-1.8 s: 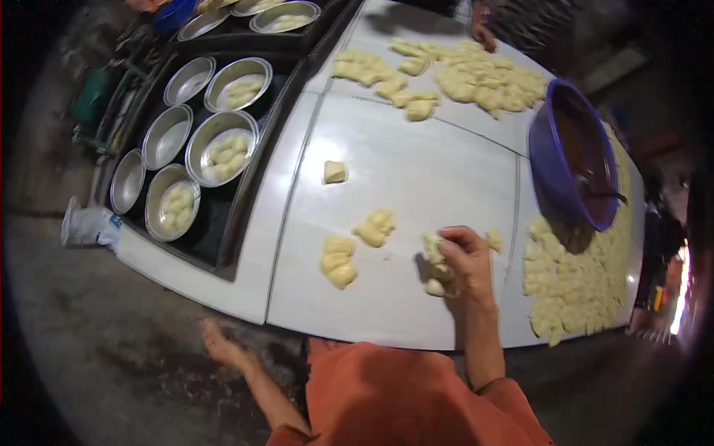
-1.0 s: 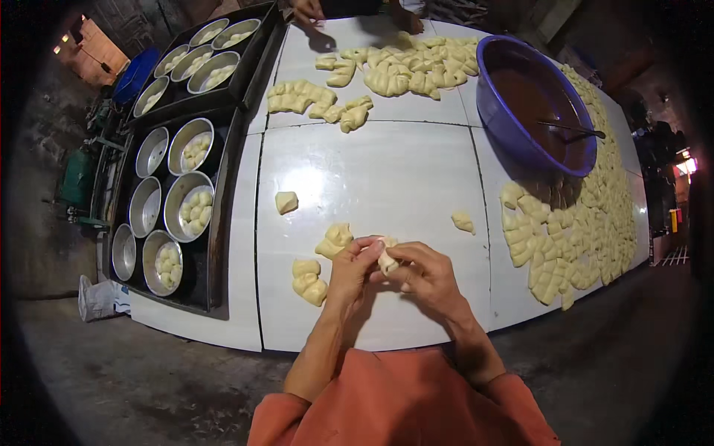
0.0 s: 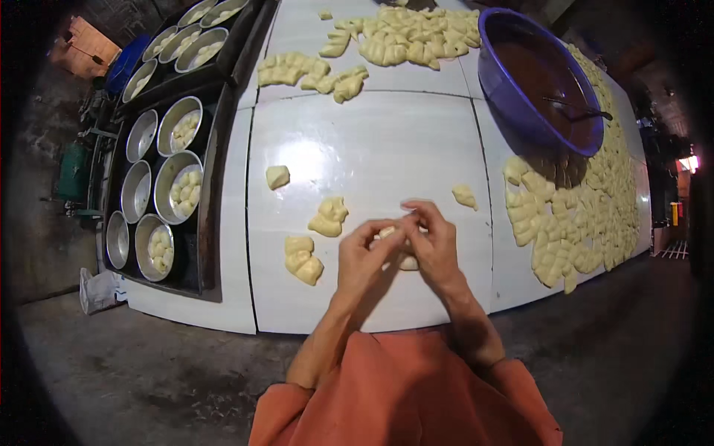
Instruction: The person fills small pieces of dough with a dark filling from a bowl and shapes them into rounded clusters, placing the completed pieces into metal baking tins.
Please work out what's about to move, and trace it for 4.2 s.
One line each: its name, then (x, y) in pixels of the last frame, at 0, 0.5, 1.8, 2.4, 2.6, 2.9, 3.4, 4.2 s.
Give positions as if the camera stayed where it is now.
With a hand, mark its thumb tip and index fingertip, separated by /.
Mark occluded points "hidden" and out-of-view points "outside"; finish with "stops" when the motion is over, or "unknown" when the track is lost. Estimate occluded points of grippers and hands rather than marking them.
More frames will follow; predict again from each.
pale dough piece: (389, 233) (393, 260) hidden hidden hidden hidden hidden hidden
pale dough piece: (334, 210) (334, 210) (403, 185) (490, 195) (517, 185) (558, 110) (550, 111) (430, 201)
left hand: (392, 228)/(398, 225) (368, 242)/(366, 231) (345, 217)/(331, 200) (488, 202)/(474, 159) (527, 209)/(505, 150) (490, 203)/(484, 175) (479, 193)/(472, 181) (429, 205)/(426, 194)
right hand: (401, 225)/(403, 211) (401, 246)/(395, 239) (402, 180)/(398, 174) (478, 201)/(479, 192) (525, 176)/(520, 168) (558, 99)/(553, 99) (539, 98)/(534, 106) (430, 214)/(433, 204)

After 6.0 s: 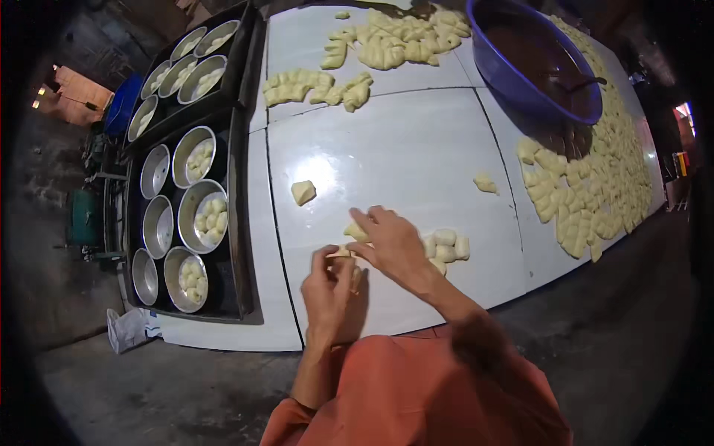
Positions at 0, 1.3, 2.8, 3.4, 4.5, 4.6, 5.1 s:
pale dough piece: (357, 231) (551, 84) (450, 140) (458, 166) hidden hidden hidden
cluster of filled dough balls: (445, 249) (445, 249) (445, 249) (445, 249) (443, 253) (446, 253) (420, 254)
left hand: (361, 264)/(345, 250) (490, 186)/(477, 161) (449, 139)/(443, 134) (447, 164)/(451, 157) (431, 278)/(424, 234) (434, 281)/(425, 233) (420, 271)/(403, 230)
right hand: (364, 244)/(368, 223) (550, 74)/(546, 75) (453, 152)/(451, 142) (454, 167)/(467, 156) (453, 263)/(468, 243) (458, 260)/(478, 236) (428, 253)/(422, 235)

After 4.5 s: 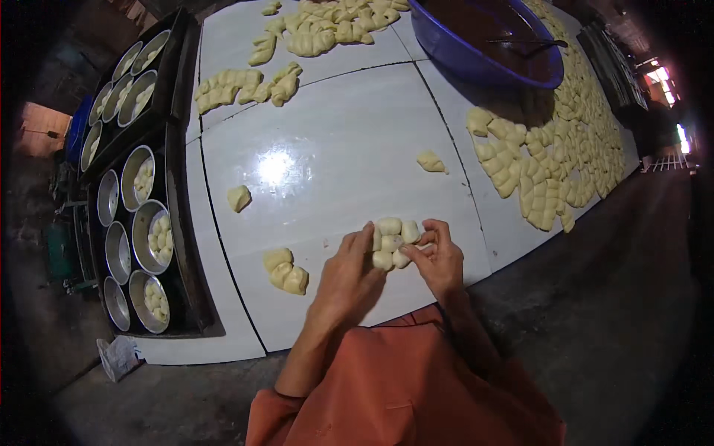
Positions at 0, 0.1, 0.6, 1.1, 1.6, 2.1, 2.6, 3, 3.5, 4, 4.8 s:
cluster of filled dough balls: (394, 242) (397, 241) (372, 244) (125, 254) stops
pale dough piece: (239, 198) (239, 198) (239, 198) (239, 198) (238, 200) (237, 201) (349, 181) (442, 162) (473, 58) (480, 58) (366, 132)
left hand: (382, 271)/(368, 225) (386, 273)/(370, 224) (366, 266)/(344, 224) (131, 269)/(106, 255) (136, 265)/(120, 254) (234, 240)/(205, 216) (327, 178)/(330, 170) (464, 168)/(443, 130) (427, 171)/(420, 160) (453, 104)/(454, 107) (361, 133)/(359, 126)
right hand: (407, 251)/(423, 227) (413, 247)/(433, 219) (373, 245)/(366, 227) (123, 249)/(123, 231) (127, 226)/(126, 216) (244, 210)/(244, 194) (345, 190)/(346, 177) (458, 140)/(449, 139) (471, 50)/(472, 53) (483, 37)/(480, 41) (369, 143)/(371, 130)

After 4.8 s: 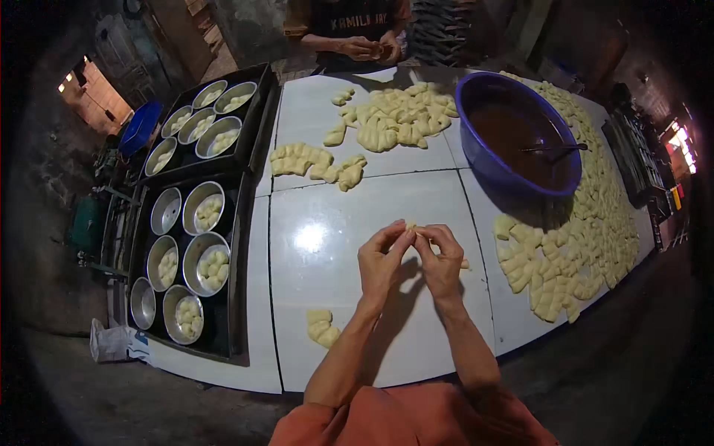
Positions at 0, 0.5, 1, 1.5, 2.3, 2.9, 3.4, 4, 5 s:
pale dough piece: (412, 230) (394, 257) (399, 272) (397, 278) (399, 284) stops
pale dough piece: (329, 337) hidden hidden hidden (330, 335) (351, 332) (367, 333) (427, 298) (504, 171)
left hand: (408, 231)/(406, 224) (390, 238)/(396, 238) (398, 262)/(407, 256) (392, 269)/(398, 272) (319, 331)/(322, 319) (343, 336)/(343, 325) (345, 337)/(346, 329) (409, 302)/(407, 290) (469, 254)/(464, 246)
right hand: (412, 239)/(415, 229) (402, 260)/(396, 250) (400, 262)/(409, 254) (404, 278)/(403, 267) (333, 344)/(331, 326) (344, 333)/(352, 322) (361, 335)/(363, 332) (422, 299)/(424, 292) (501, 173)/(501, 174)

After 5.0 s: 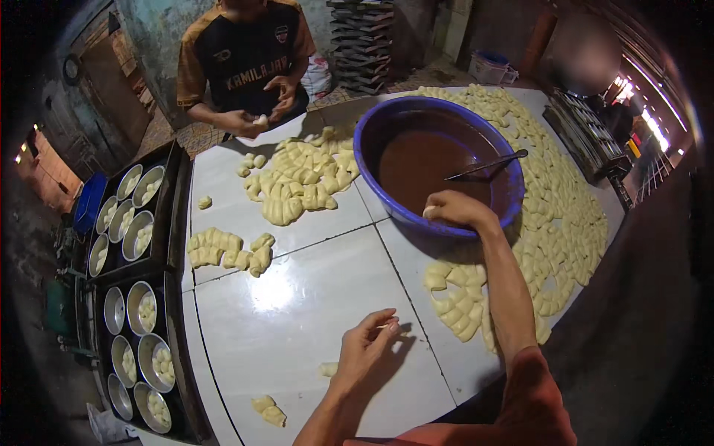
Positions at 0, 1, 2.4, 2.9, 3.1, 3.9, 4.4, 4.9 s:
pale dough piece: (431, 212) (386, 272) (327, 341) (331, 367) stops
pale dough piece: (274, 416) (274, 416) (274, 416) (279, 413) (281, 411) (335, 395) (374, 356) (437, 200)
left hand: (396, 324)/(393, 312) (366, 282)/(378, 272) (325, 337)/(333, 330) (261, 384)/(259, 372) (266, 403)/(265, 393) (323, 399)/(324, 391) (389, 364)/(363, 316) (392, 319)/(390, 302)
right hand: (428, 214)/(429, 214) (395, 247)/(390, 245) (329, 331)/(336, 320) (334, 355)/(337, 345) (294, 415)/(293, 400) (334, 389)/(325, 384) (374, 349)/(371, 338) (430, 196)/(429, 197)

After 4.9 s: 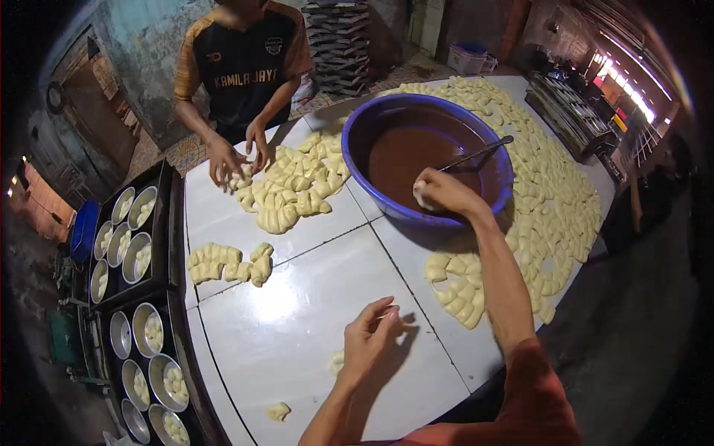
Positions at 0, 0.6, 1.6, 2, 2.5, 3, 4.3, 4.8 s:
pale dough piece: (424, 194) (399, 229) (331, 317) (340, 334) (325, 349) (334, 372) hidden (321, 371)
pale dough piece: (278, 411) (278, 411) (278, 411) (278, 411) (278, 411) (278, 411) (325, 385) (391, 310)
left hand: (394, 314)/(390, 298) (380, 267)/(392, 260) (324, 300)/(328, 293) (336, 326)/(345, 318) (311, 341)/(316, 326) (321, 366)/(313, 353) (313, 395)/(310, 382) (417, 325)/(375, 281)
right hand: (417, 191)/(416, 191) (398, 205)/(395, 209) (341, 320)/(335, 309) (340, 324)/(347, 318) (335, 350)/(331, 336) (329, 352)/(327, 338) (324, 385)/(319, 372) (404, 292)/(398, 284)

